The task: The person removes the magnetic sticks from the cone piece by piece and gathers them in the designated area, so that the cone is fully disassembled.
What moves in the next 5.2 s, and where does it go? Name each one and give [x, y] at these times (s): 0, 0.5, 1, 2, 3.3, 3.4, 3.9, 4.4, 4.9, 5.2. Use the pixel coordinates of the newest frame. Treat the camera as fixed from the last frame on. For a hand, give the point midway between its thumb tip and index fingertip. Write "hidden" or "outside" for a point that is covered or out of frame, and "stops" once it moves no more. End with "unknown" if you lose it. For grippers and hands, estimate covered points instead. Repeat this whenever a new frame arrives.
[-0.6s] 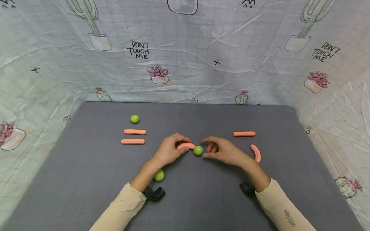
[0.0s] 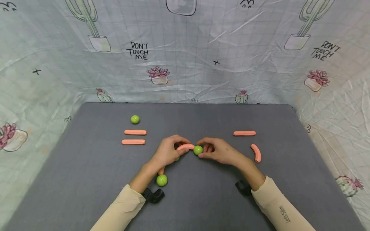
green magnetic ball: [198, 150] [198, 150] [199, 150] [201, 151] [195, 136] [195, 135] [186, 131] [180, 128] [175, 125] [171, 124]
left hand: [189, 147] [190, 147] [190, 147] [189, 146] [185, 148] [185, 148] [185, 150] [183, 150] [182, 154] [181, 155]
right hand: [197, 152] [197, 152] [197, 152] [199, 152] [194, 136] [193, 135] [184, 132] [178, 128] [173, 126] [169, 124]

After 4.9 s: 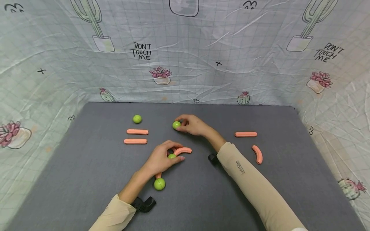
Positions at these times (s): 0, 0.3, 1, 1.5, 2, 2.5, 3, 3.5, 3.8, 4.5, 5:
green magnetic ball: [176, 125] [173, 124] [165, 122] stops
curved pink magnetic stick: [183, 150] [183, 150] [183, 150] [183, 150] [183, 150] [183, 150] [183, 151] [186, 152] [190, 154] [195, 155] [201, 155]
green magnetic ball: [172, 157] [172, 158] [171, 157] [171, 158] [172, 158] [172, 158] [172, 158] [174, 157] [176, 157] [181, 156] [182, 154]
curved pink magnetic stick: [158, 175] [158, 176] [158, 175] [158, 176] [158, 176] [158, 175] [159, 175] [166, 161] [168, 160] [171, 158] [172, 157]
green magnetic ball: [160, 184] [160, 184] [159, 184] [159, 184] [160, 184] [160, 184] [159, 184] [158, 180] [158, 178] [162, 175] [163, 174]
left hand: [183, 154] [183, 155] [182, 154] [182, 154] [182, 155] [179, 155] [176, 158] [178, 157] [179, 156] [183, 158] [183, 156]
right hand: [174, 126] [171, 124] [161, 122] [162, 122] [168, 124] [178, 132] [184, 145] [185, 151] [185, 154] [188, 155] [193, 154]

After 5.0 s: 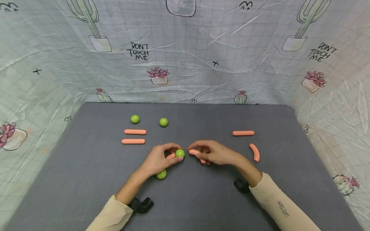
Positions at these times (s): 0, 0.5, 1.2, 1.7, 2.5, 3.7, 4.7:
curved pink magnetic stick: [199, 155] [209, 150] [224, 148] [238, 146] [251, 147] [250, 152] [250, 152]
right hand: [191, 153] [201, 149] [219, 151] [233, 148] [246, 150] [243, 147] [212, 148]

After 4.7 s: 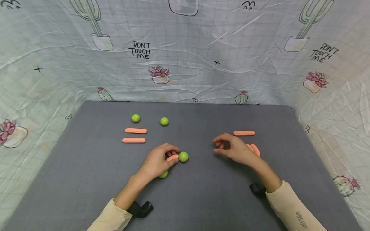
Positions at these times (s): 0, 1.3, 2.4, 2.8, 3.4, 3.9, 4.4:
green magnetic ball: [183, 157] [189, 155] [193, 150] [189, 140] [182, 130] [179, 126] [176, 122]
right hand: [213, 148] [187, 157] [191, 151] [188, 141] [179, 130] [176, 126] [174, 123]

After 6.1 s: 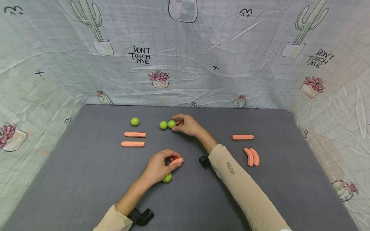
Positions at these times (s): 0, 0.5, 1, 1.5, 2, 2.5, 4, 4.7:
curved pink magnetic stick: [175, 162] [175, 162] [176, 164] [177, 166] [187, 167] [190, 167] [198, 164] [209, 158]
green magnetic ball: [167, 178] [168, 178] [169, 179] [167, 176] [172, 168] [175, 166] [177, 161] [177, 162]
left hand: [181, 162] [181, 162] [176, 165] [172, 177] [175, 170] [178, 168] [178, 162] [179, 163]
right hand: [170, 124] [176, 127] [180, 130] [186, 138] [188, 149] [188, 162] [193, 162] [205, 160]

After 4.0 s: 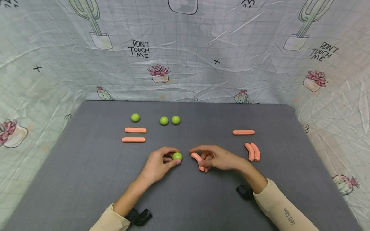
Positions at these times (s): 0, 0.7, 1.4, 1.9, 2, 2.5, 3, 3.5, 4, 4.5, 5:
curved pink magnetic stick: [199, 160] [210, 154] [220, 153] [228, 152] [229, 152] [231, 152] [237, 151] [240, 151] [240, 152] hidden hidden
green magnetic ball: [177, 157] [178, 158] [178, 158] [178, 157] [178, 157] [178, 157] [178, 157] [179, 157] [178, 158] [178, 158] [170, 144]
left hand: [179, 158] [179, 159] [179, 159] [179, 159] [180, 159] [180, 158] [180, 158] [180, 158] [180, 158] [179, 160] [171, 144]
right hand: [194, 158] [205, 155] [216, 155] [224, 155] [225, 155] [227, 156] [233, 154] [237, 153] [232, 145] [220, 148] [215, 150]

